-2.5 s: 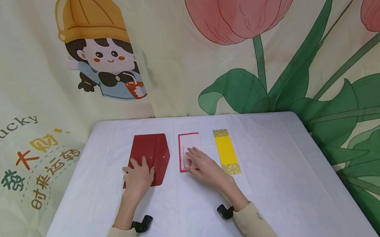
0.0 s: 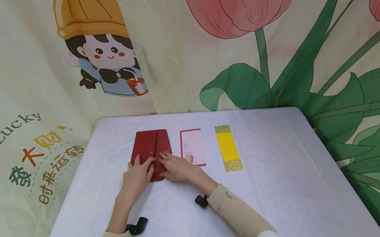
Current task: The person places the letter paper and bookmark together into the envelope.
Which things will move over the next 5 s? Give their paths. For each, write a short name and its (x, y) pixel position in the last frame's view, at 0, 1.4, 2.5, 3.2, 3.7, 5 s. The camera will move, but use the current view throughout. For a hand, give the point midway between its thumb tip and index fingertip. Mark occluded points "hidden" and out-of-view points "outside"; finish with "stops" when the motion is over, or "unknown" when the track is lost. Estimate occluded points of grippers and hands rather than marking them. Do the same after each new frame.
white letter paper with red border: (192, 148) (192, 148) (192, 148) (190, 148) (188, 148) (171, 150)
left hand: (144, 162) (147, 169) stops
right hand: (152, 166) (157, 163) (186, 152) (190, 148) (189, 149) (172, 151)

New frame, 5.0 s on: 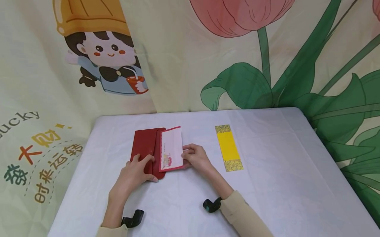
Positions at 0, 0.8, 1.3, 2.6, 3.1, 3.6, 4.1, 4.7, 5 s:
white letter paper with red border: (172, 149) (164, 151) (161, 151) (158, 151) (157, 151) (157, 151) (155, 151) stops
right hand: (173, 150) (164, 152) (160, 152) (154, 153) (153, 153) (151, 153) (149, 153) stops

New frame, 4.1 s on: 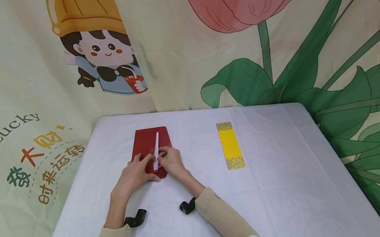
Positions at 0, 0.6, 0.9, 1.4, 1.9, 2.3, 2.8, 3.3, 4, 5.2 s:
yellow bookmark with patterned ends: (230, 145) (230, 145) (230, 145) (230, 145) (230, 145) (230, 145) (230, 145) (228, 143) (228, 144) (220, 144)
right hand: (150, 153) (148, 153) (148, 153) (161, 151) (179, 148) (190, 144) (205, 143) (217, 142) (220, 147) (217, 141)

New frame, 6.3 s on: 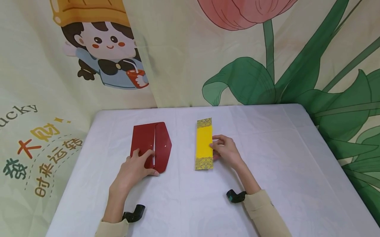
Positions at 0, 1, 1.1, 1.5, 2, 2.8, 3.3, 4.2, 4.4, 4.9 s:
yellow bookmark with patterned ends: (204, 144) (193, 145) (192, 145) (187, 145) (179, 145) (169, 146) (166, 146) (161, 147) stops
right hand: (201, 141) (190, 142) (188, 142) (183, 142) (176, 142) (166, 142) (163, 143) (157, 144) (157, 145) (153, 146)

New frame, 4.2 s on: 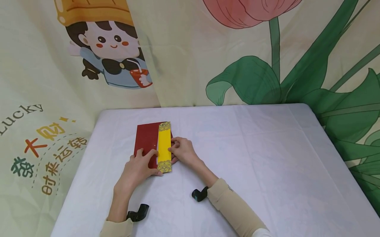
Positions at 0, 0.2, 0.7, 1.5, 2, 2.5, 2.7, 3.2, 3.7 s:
right hand: (160, 144) (161, 145) (157, 146) (155, 147) (152, 146) (151, 147) (150, 147) (151, 145) (151, 149)

